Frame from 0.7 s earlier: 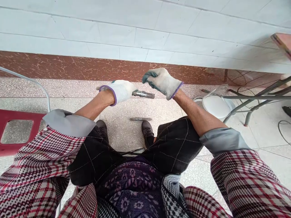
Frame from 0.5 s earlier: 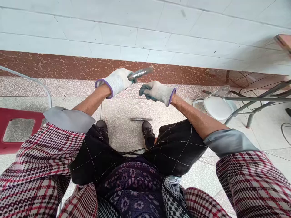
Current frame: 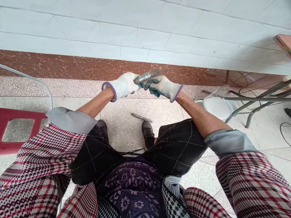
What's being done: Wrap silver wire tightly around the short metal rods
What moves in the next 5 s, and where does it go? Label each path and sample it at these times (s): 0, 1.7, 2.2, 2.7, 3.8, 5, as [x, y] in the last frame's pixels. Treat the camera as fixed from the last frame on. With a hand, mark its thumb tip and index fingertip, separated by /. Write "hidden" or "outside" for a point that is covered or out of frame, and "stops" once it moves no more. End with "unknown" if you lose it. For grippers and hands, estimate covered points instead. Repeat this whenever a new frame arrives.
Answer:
metal rod with wire coil: [138, 81] [83, 43] hidden hidden [115, 62] hidden
thin silver wire: [145, 78] [119, 63] [119, 66] [80, 35] [129, 62] hidden
left hand: [138, 90]/[142, 88] [103, 49]/[98, 40] unknown
right hand: [146, 88]/[146, 89] [139, 89]/[138, 90] [147, 90]/[144, 90] [153, 98]/[149, 95] [126, 78]/[134, 80] unknown

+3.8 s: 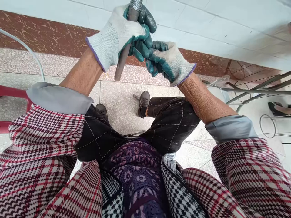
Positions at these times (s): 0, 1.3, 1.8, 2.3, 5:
metal rod with wire coil: [130, 27] hidden hidden [130, 60] [135, 44]
thin silver wire: [145, 29] hidden hidden [140, 57] [144, 39]

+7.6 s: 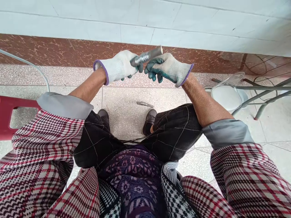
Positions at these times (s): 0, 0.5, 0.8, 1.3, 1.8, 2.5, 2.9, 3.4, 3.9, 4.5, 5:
metal rod with wire coil: [135, 62] [136, 72] [132, 54] [137, 62] [133, 74] [129, 75] [138, 56] [137, 57] [132, 60] [119, 52] [133, 67]
thin silver wire: [143, 58] [146, 71] [140, 51] [145, 59] [144, 74] [143, 77] [146, 50] [148, 50] [141, 52] [135, 52] [141, 64]
left hand: [138, 73]/[140, 71] [137, 78]/[140, 80] [135, 65]/[138, 63] [137, 73]/[141, 73] [133, 78]/[135, 80] [131, 78]/[133, 79] [143, 68]/[145, 65] [146, 57]/[149, 54] [144, 62]/[146, 57] [133, 57]/[133, 55] [139, 69]/[138, 69]
right hand: [145, 71]/[147, 74] [149, 65]/[150, 67] [141, 74]/[143, 76] [148, 70]/[149, 72] [152, 69]/[150, 71] [148, 69]/[149, 72] [147, 59]/[155, 58] [144, 62]/[150, 63] [143, 66]/[149, 70] [145, 69]/[143, 74] [151, 72]/[146, 74]

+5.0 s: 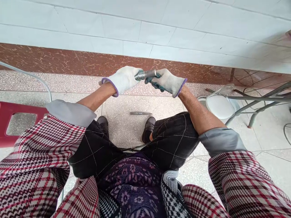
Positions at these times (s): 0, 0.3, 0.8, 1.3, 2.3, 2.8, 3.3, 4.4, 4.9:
metal rod with wire coil: [134, 77] [125, 81] [130, 86] [122, 82] [118, 70] [128, 66] [132, 82] [132, 74] [128, 84]
thin silver wire: [142, 75] [140, 82] [144, 88] [139, 85] [132, 67] [137, 65] [143, 82] [140, 71] [143, 85]
left hand: [139, 79]/[139, 79] [133, 84]/[134, 82] [136, 91]/[139, 90] [131, 87]/[133, 87] [130, 73]/[130, 73] [136, 72]/[138, 68] [137, 88]/[138, 87] [136, 80]/[138, 79] [136, 90]/[137, 90]

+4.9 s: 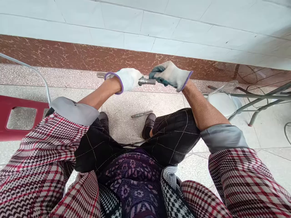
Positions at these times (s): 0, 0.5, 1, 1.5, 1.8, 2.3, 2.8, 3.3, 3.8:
metal rod with wire coil: [129, 79] [120, 70] [130, 59] [129, 57] [129, 57] [136, 76] [125, 78] [133, 63] [132, 80]
thin silver wire: [144, 81] [137, 67] [138, 54] [144, 80] [137, 55] [146, 75] [142, 81] [140, 58] [144, 78]
left hand: [137, 86]/[138, 85] [131, 73]/[133, 71] [140, 69]/[139, 62] unknown
right hand: [151, 77]/[152, 80] [145, 83]/[142, 86] [146, 79]/[145, 82] [149, 79]/[151, 81] [146, 83]/[144, 85] [150, 75]/[151, 78] [146, 81]/[147, 83] [149, 80]/[145, 82] [152, 72]/[148, 74]

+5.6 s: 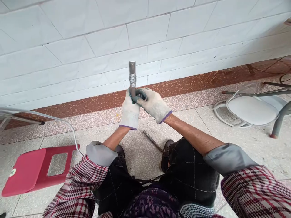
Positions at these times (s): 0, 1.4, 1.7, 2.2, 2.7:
metal rod with wire coil: [133, 88] [154, 90] [155, 92] [152, 94] [160, 122]
thin silver wire: [133, 79] [137, 87] [139, 88] [141, 93] [148, 123]
right hand: [135, 99]/[134, 98] [156, 94]/[155, 93] [156, 96]/[157, 93] [154, 97]/[152, 99] [153, 127]/[155, 125]

